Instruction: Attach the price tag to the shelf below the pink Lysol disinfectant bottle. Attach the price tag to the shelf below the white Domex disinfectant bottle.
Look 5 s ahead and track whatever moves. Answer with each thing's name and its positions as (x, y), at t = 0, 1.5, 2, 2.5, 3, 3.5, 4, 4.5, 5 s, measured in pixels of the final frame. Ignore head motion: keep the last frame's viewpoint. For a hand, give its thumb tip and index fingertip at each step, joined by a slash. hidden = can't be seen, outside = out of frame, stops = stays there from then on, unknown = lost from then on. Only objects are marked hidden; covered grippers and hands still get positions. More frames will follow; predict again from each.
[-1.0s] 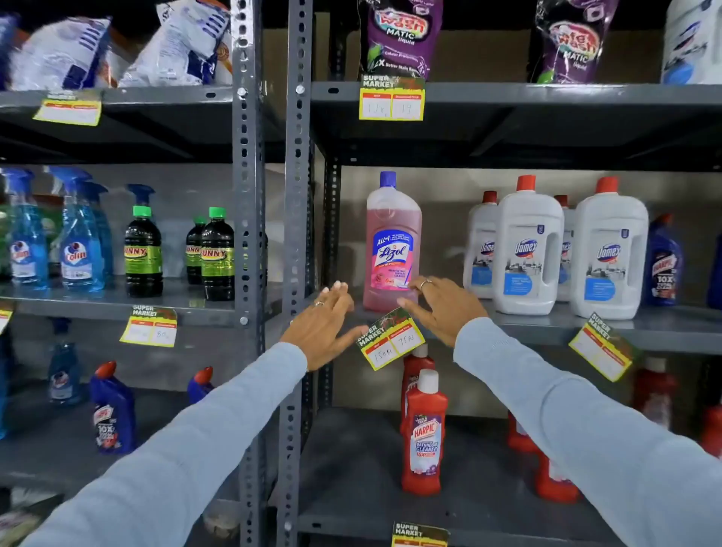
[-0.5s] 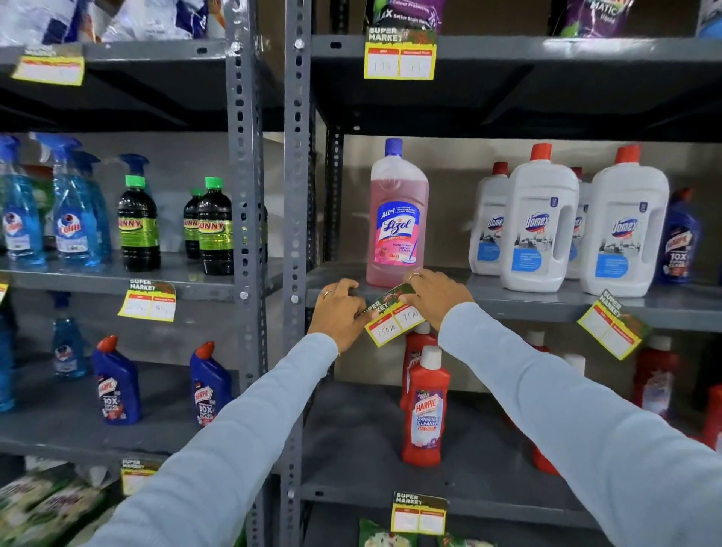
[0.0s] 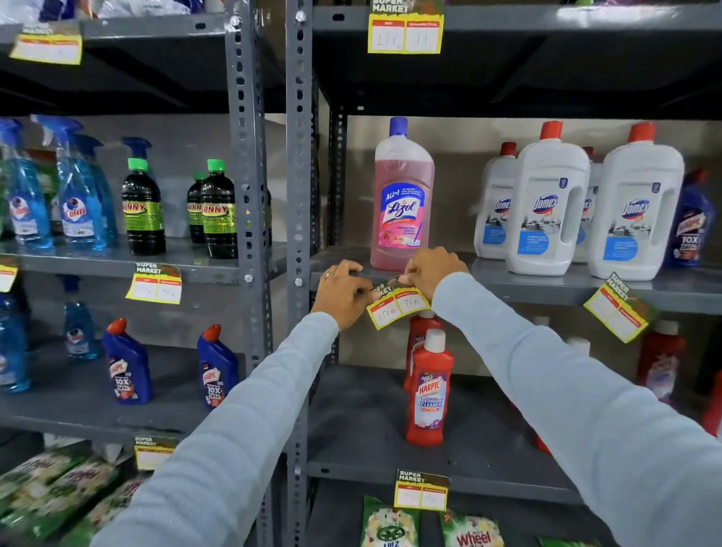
yellow supermarket price tag: (619, 308) (619, 308) (619, 308) (620, 315) (616, 321) (621, 344) (623, 321) (628, 321) (632, 321)
left hand: (375, 293)/(369, 291) (399, 286)/(368, 275) (425, 287)/(400, 271) (622, 293)/(611, 268) (616, 291)/(616, 293) (613, 328)/(594, 329) (611, 295)/(593, 301) (648, 296)/(605, 288) (646, 300)/(614, 289)
right hand: (399, 283)/(410, 273) (415, 286)/(428, 284) (493, 296)/(509, 305) (646, 320)/(654, 323) (638, 308)/(632, 313) (640, 326)/(636, 324) (646, 299)/(650, 306) (658, 294)/(671, 295) (697, 299)/(673, 299)

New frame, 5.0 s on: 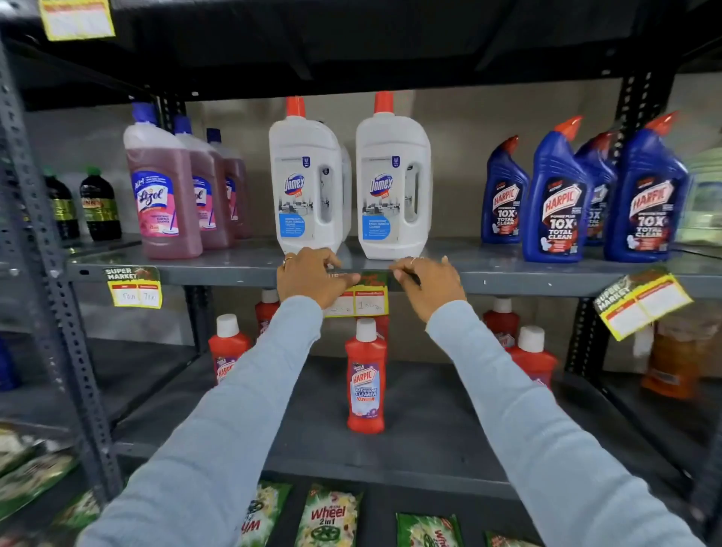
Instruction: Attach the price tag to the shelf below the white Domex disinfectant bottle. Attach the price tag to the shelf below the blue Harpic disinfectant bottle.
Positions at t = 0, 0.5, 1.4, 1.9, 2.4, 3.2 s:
yellow supermarket price tag: (641, 302) (622, 308) (626, 322) (612, 316) (608, 304) (613, 305)
left hand: (359, 274)/(339, 264) (536, 319)/(513, 304) (607, 304)/(598, 309) (612, 292)/(587, 293) (612, 280)/(582, 279) (628, 272)/(592, 267)
right hand: (401, 270)/(395, 271) (640, 268)/(627, 246) (649, 297)/(643, 295) (649, 300)/(643, 299) (643, 277)/(640, 271) (656, 280)/(667, 274)

